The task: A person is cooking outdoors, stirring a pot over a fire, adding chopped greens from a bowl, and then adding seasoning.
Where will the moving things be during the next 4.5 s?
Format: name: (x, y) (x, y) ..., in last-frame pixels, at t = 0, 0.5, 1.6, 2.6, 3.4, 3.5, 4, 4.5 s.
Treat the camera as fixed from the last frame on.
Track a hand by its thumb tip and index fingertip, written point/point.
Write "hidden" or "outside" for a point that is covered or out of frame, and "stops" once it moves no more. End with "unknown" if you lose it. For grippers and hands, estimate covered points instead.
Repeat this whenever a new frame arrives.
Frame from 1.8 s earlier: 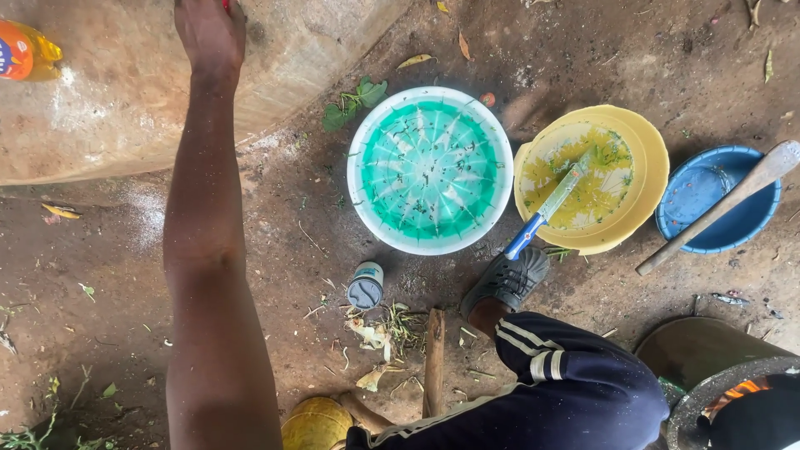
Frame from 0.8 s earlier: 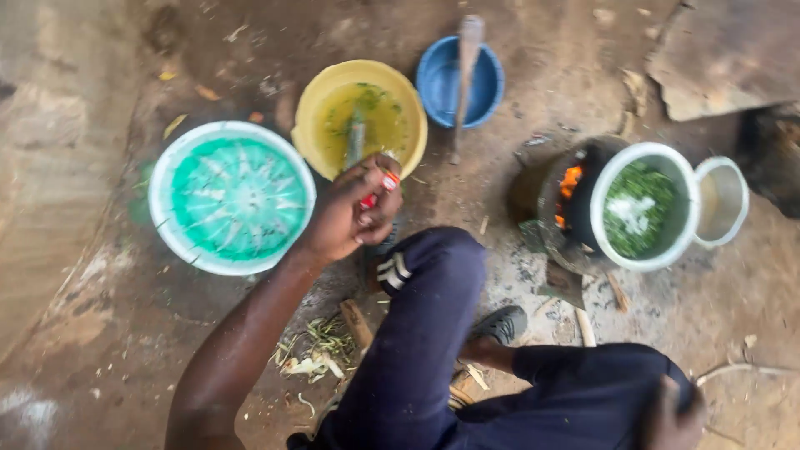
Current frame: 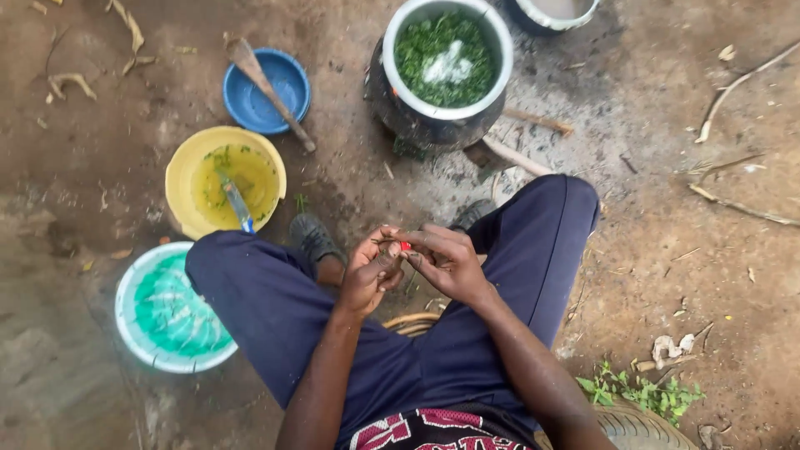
red-wrapped seasoning cube: (405, 246) (385, 245) (383, 253) (392, 238) (454, 13) (450, 12) (447, 7) (447, 14)
red-wrapped seasoning cube: (344, 233) (361, 256) (352, 261) (365, 255) hidden hidden hidden (451, 12)
left hand: (398, 242)/(406, 231) (383, 246)/(386, 239) (386, 256)/(386, 250) (389, 246)/(391, 241) (445, 25)/(445, 30) (446, 27)/(447, 32) (438, 17)/(447, 18) (454, 20)/(457, 22)
right hand: (404, 249)/(397, 234) (395, 246)/(394, 243) (387, 244)/(386, 247) (402, 234)/(402, 233) (454, 15)/(454, 20) (455, 16)/(455, 22) (457, 8)/(458, 7) (469, 8)/(467, 4)

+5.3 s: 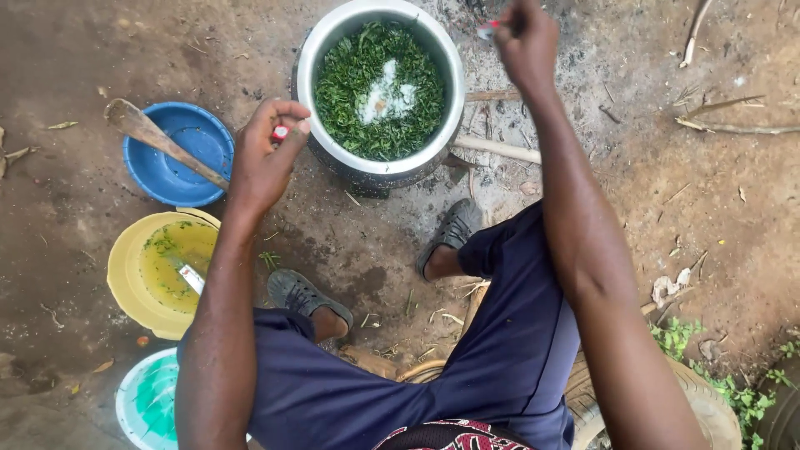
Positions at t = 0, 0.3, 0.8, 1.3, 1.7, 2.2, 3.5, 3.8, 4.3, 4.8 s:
red-wrapped seasoning cube: (379, 106) (379, 106) (380, 89) (382, 71) (384, 56) (376, 50) (381, 80) (375, 75) (388, 59) hidden
red-wrapped seasoning cube: (280, 132) (278, 151) (286, 153) (278, 157) (282, 156) (286, 160) (274, 202) (318, 238) (305, 216) (306, 211)
left hand: (305, 126)/(308, 116) (303, 145)/(304, 136) (311, 147)/(313, 140) (304, 149)/(303, 142) (309, 150)/(308, 144) (312, 154)/(312, 147) (301, 195)/(301, 186) (340, 232)/(343, 223) (328, 210)/(331, 200) (329, 205)/(332, 198)
right hand: (505, 35)/(498, 29) (480, 101)/(472, 92) (379, 106)/(382, 100) (388, 103)/(389, 101) (402, 54)/(389, 52) (385, 42)/(384, 64) (392, 65)/(380, 79) (379, 66)/(387, 88) (398, 53)/(394, 62) (396, 59)/(390, 65)

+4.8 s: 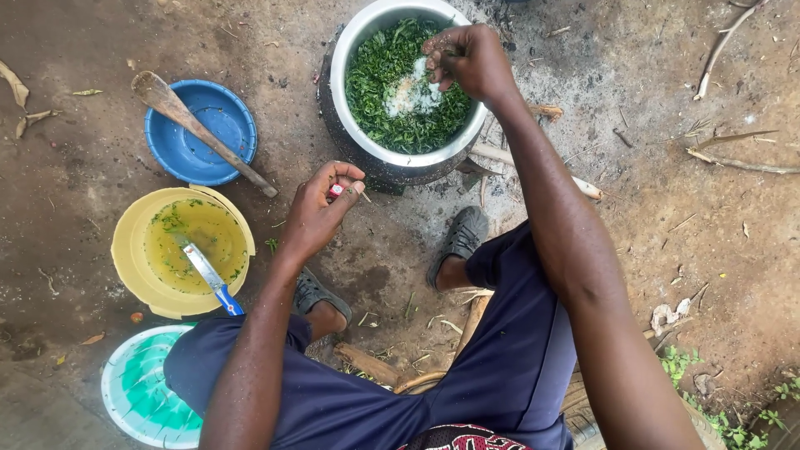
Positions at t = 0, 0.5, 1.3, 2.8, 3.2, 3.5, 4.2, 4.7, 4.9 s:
red-wrapped seasoning cube: (335, 190) (332, 191) (338, 185) (335, 172) (352, 180) (350, 176) (348, 173) (340, 175) (338, 179)
left hand: (359, 186)/(361, 180) (359, 185)/(358, 181) (357, 186)/(360, 178) (342, 180)/(338, 163) (350, 183)/(349, 169) (348, 182)/(350, 168) (347, 180)/(347, 165) (335, 181)/(334, 167) (333, 186)/(331, 172)
right hand: (435, 54)/(429, 59) (430, 49)/(416, 37) (412, 105)/(405, 77) (385, 140)/(384, 135) (358, 186)/(361, 177) (359, 183)/(364, 176) (358, 176)/(360, 173) (357, 194)/(360, 195) (354, 191)/(358, 186)

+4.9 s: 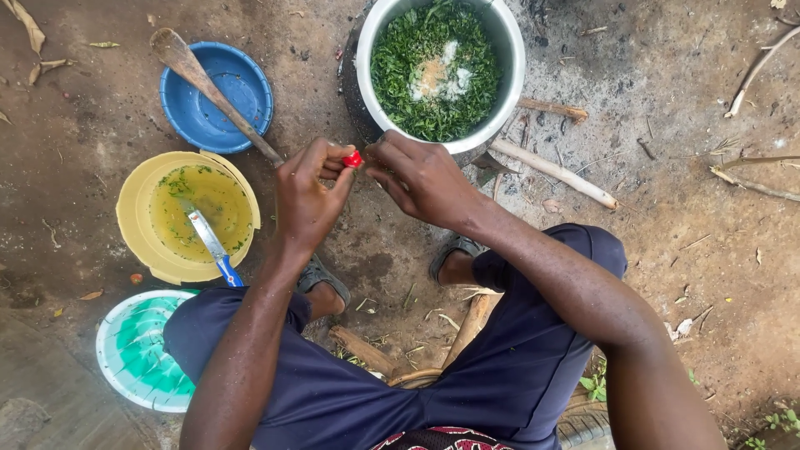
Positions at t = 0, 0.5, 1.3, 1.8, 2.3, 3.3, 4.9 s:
red-wrapped seasoning cube: (352, 159) (336, 157) (359, 171) (359, 161) (362, 168) (378, 164) (381, 158)
left hand: (346, 166)/(345, 151) (338, 165)/(333, 151) (355, 176)/(360, 159) (357, 173)/(363, 151) (364, 173)/(365, 158) (376, 169)/(376, 151) (370, 160)/(377, 150)
right hand: (368, 173)/(372, 168) (366, 184)/(370, 186) (368, 173)/(369, 169) (375, 167)/(370, 164) (377, 178)/(374, 175) (378, 163)/(382, 162) (409, 169)/(404, 142)

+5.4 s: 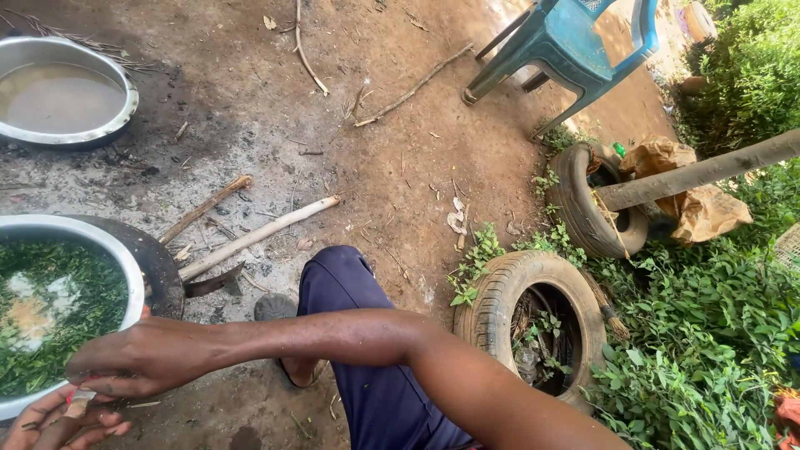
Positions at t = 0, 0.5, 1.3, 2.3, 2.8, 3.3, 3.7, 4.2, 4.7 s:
red-wrapped seasoning cube: (79, 402) (28, 410) outside outside outside outside outside outside outside
left hand: (85, 404)/(91, 385) (31, 402)/(35, 386) outside outside outside outside outside outside outside
right hand: (90, 391)/(64, 377) (170, 225)/(167, 216) (109, 243)/(95, 237) outside outside outside outside outside outside

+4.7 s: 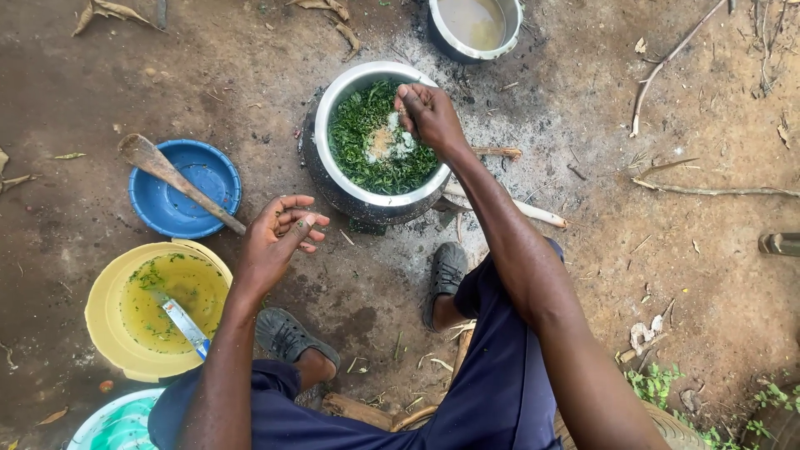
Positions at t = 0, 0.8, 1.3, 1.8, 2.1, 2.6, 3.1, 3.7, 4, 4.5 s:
red-wrapped seasoning cube: (402, 94) (427, 99) (404, 112) (422, 118) (422, 117) hidden hidden hidden hidden hidden
left hand: (310, 216)/(312, 204) (308, 199)/(312, 189) (312, 202)/(313, 193) (313, 213)/(314, 200) (316, 215)/(317, 203) (313, 217)/(315, 205) (308, 219)/(315, 204) stops
right hand: (403, 89)/(395, 108) (432, 102)/(426, 109) (404, 112)/(395, 119) (429, 123)/(417, 122) (427, 111)/(415, 113) (419, 116)/(406, 116) (403, 115)/(398, 106) (412, 126)/(396, 128) (393, 129)/(392, 120) (398, 139)/(402, 136)

